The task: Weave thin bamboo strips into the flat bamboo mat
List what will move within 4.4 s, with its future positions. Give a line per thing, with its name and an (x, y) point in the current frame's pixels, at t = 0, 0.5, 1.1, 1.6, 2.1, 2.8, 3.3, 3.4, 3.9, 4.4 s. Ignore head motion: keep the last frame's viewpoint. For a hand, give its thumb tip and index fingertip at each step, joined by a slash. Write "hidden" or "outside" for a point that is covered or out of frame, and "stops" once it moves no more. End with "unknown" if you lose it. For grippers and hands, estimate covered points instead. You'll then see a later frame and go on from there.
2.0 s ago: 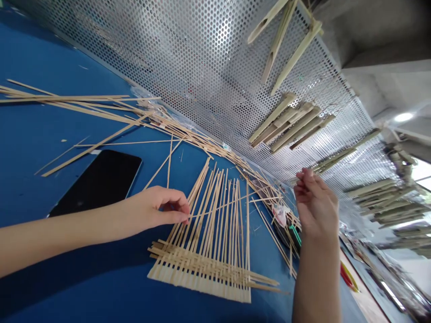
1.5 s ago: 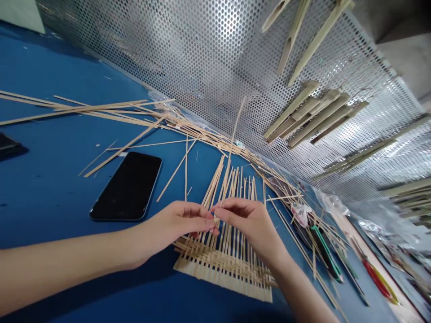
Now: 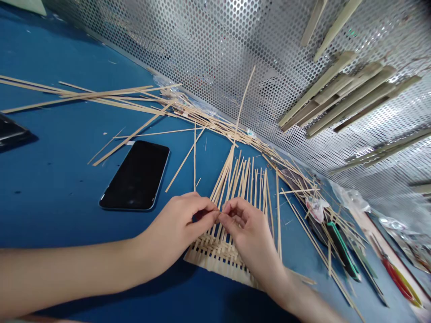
thin bamboo strip: (237, 127) (215, 136) (216, 138) (263, 132) (298, 165) hidden hidden hidden hidden hidden
thin bamboo strip: (195, 158) (195, 158) (195, 158) (195, 158) (195, 158) (210, 161) hidden hidden hidden (316, 261)
left hand: (218, 212)/(215, 225) (219, 215)/(216, 231) (221, 211)/(220, 220) (212, 187)/(210, 197) unknown
right hand: (218, 213)/(224, 220) (222, 219)/(225, 224) (218, 213)/(223, 217) (232, 200)/(237, 205) (291, 208)/(293, 206) (310, 218)/(307, 216) (305, 223)/(306, 222) (307, 218)/(306, 213) (349, 212)/(339, 213) (347, 175)/(338, 179)

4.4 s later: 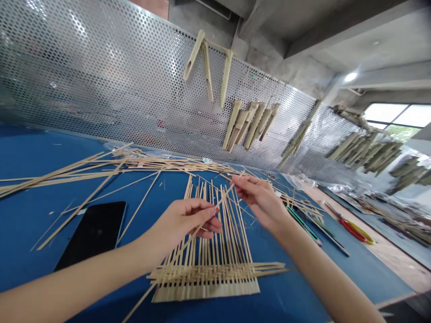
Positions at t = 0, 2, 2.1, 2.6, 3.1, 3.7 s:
thin bamboo strip: (195, 233) (211, 211) (212, 211) (201, 203) (198, 205) (197, 210)
green and black utility knife: (302, 224) (300, 205) (275, 210) (239, 234) (243, 230) (251, 210)
left hand: (221, 209)/(220, 216) (202, 220)/(198, 225) (202, 219)/(199, 223) (196, 214)/(194, 214) (199, 216)/(200, 214) (198, 219)/(199, 218)
right hand: (234, 178)/(234, 181) (280, 208)/(285, 199) (267, 216)/(270, 199) (236, 243)/(231, 210) (240, 234)/(235, 212) (253, 216)/(246, 195)

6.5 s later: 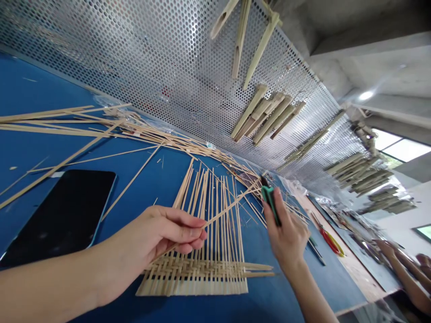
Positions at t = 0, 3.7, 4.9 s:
thin bamboo strip: hidden (216, 245) (183, 243)
green and black utility knife: (271, 203) (283, 222) (246, 207)
right hand: (268, 210)/(280, 193) (261, 210)/(268, 204) (241, 209)/(239, 197)

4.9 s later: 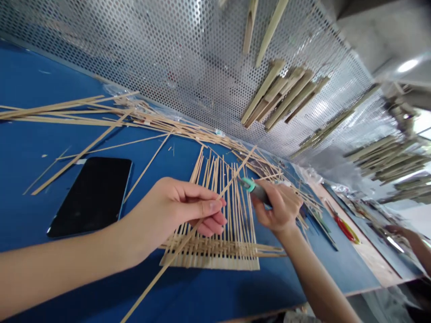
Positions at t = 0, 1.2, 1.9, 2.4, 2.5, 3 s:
thin bamboo strip: (199, 223) (185, 205) (156, 199) (159, 201) (159, 201) (154, 201)
green and black utility knife: (259, 192) (265, 186) (238, 227) (233, 229) (233, 226) (207, 233)
left hand: (225, 207)/(228, 214) (203, 180)/(208, 179) (181, 166)/(190, 163) (189, 167)/(193, 165) (189, 167)/(194, 166) (185, 165)/(192, 163)
right hand: (253, 194)/(251, 183) (255, 190)/(260, 191) (231, 240)/(232, 238) (227, 242)/(232, 241) (226, 241)/(231, 238) (202, 268)/(208, 240)

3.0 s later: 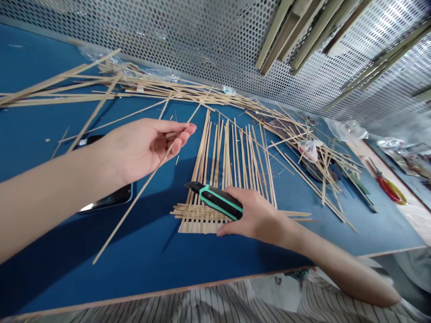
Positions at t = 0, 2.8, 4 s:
green and black utility knife: (220, 202) (261, 166) (261, 166)
left hand: (183, 130)/(191, 126) (178, 199)/(181, 208) (180, 199)/(177, 208)

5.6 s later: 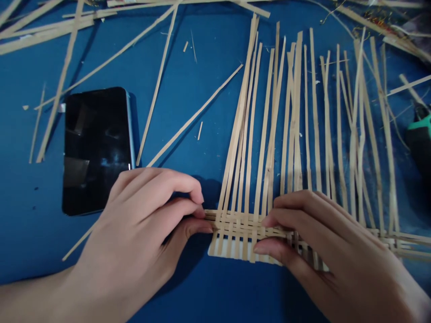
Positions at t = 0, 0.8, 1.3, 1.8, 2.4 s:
left hand: (201, 205)/(200, 220) (239, 288)/(229, 227) (240, 245)/(230, 215) (241, 256)/(238, 212) (236, 244)/(248, 221)
right hand: (266, 242)/(263, 235) (262, 263)/(268, 235) (264, 243)/(265, 227) (267, 260)/(268, 222) (263, 249)/(258, 227)

